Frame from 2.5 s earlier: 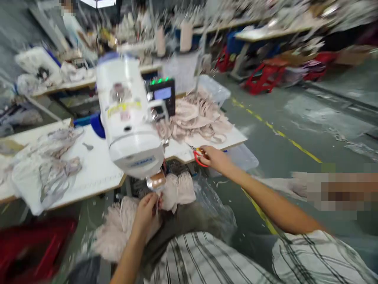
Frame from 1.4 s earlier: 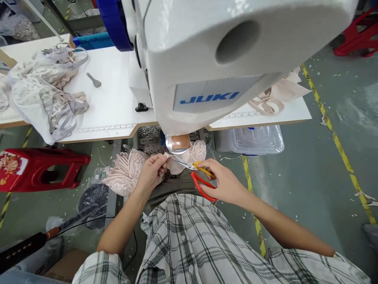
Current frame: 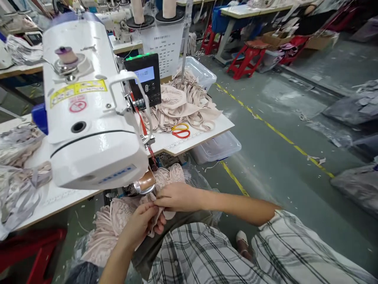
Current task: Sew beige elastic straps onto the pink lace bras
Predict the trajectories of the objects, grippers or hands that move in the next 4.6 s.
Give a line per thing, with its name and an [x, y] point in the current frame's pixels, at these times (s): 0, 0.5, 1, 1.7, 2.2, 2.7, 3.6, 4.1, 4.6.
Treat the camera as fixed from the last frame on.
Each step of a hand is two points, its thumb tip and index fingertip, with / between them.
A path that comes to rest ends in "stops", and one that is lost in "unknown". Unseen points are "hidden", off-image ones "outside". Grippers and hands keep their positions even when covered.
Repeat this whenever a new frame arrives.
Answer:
pink lace bra: [162, 207] [172, 197] [150, 195] [148, 192] [148, 192] [147, 191] [151, 190] [151, 189] [149, 198]
left hand: [160, 204]/[161, 215] [167, 213]/[167, 195] [168, 225]/[141, 193] [154, 200]/[146, 184] [153, 199]/[144, 184] [153, 200]/[145, 184] [151, 203]/[141, 187] [150, 202]/[137, 186] [161, 210]/[139, 192]
right hand: [164, 207]/[157, 204] [173, 175]/[175, 183] [152, 182]/[155, 181] unknown

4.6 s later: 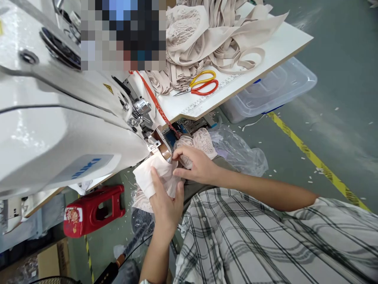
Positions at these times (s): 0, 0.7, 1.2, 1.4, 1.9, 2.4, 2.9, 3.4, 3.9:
red and yellow scissors: [200, 84] [200, 84] [200, 84] [200, 84] [200, 84] [200, 84] [200, 84] [200, 89] [219, 169]
pink lace bra: [162, 172] [175, 173] [187, 171] [191, 177] [189, 182] [188, 181] [191, 167] [174, 176] [176, 179]
left hand: [178, 182]/[152, 167] [209, 197]/[178, 175] [176, 191]/[176, 179] [190, 195]/[186, 171] [184, 193]/[187, 204] [183, 192]/[187, 200] [178, 181]/[176, 179] [165, 182]/[163, 180] [169, 185]/[167, 182]
right hand: [172, 171]/[174, 159] [176, 164]/[171, 160] [184, 172]/[186, 174] [202, 193]/[206, 194] [202, 183]/[205, 188] [199, 184]/[202, 189] [191, 134]/[187, 131] [198, 92]/[198, 83] [216, 179]/[201, 168]

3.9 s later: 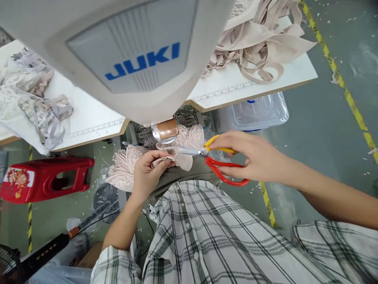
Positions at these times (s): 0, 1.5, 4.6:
red and yellow scissors: [217, 159] [206, 165] [223, 77]
pink lace bra: [179, 155] [180, 158] [189, 140]
left hand: [170, 160]/[168, 157] [174, 163]/[170, 161] [184, 156]/[180, 144]
right hand: [219, 164]/[209, 150] [211, 165]/[201, 162] [219, 144]/[227, 125]

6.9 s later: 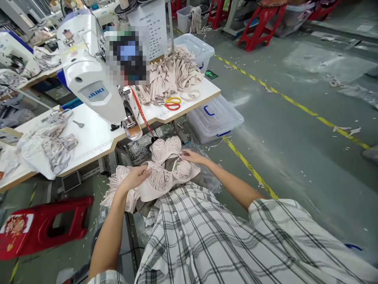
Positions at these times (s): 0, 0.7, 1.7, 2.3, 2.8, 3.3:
pink lace bra: [165, 175] [175, 152] [160, 133] [157, 135] [154, 138] [155, 150]
beige elastic strap: hidden hidden hidden hidden [154, 106] [152, 124]
left hand: [153, 171]/[147, 177] [169, 144]/[170, 141] [154, 141]/[154, 149] unknown
right hand: [183, 158]/[183, 154] [177, 140]/[177, 146] [153, 129]/[155, 133] [144, 72]/[146, 76] [150, 95]/[151, 92] [148, 130]/[147, 132]

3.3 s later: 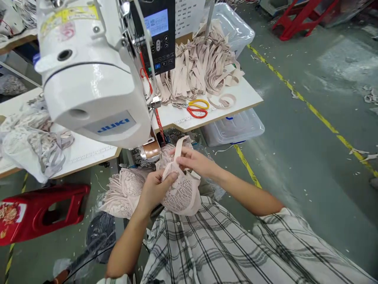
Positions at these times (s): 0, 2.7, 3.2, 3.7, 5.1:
pink lace bra: [180, 188] [161, 171] [162, 171] [164, 165] [161, 162]
left hand: [177, 173]/[171, 185] [148, 155]/[152, 148] [147, 155]/[152, 148] [148, 156]/[153, 150] [141, 160]/[144, 155]

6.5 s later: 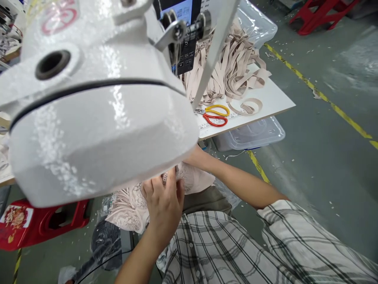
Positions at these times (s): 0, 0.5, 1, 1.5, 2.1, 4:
pink lace bra: [189, 178] [189, 177] [183, 178] [176, 179] [172, 183] [169, 218]
left hand: [179, 180]/[174, 163] [178, 182]/[172, 166] [160, 184]/[151, 172] [146, 169]/[153, 169] [146, 168]/[149, 176] outside
right hand: [167, 141]/[163, 141] [168, 143]/[164, 140] [178, 156]/[179, 153] [176, 164]/[179, 162] [172, 172]/[177, 163] [209, 199]/[206, 200]

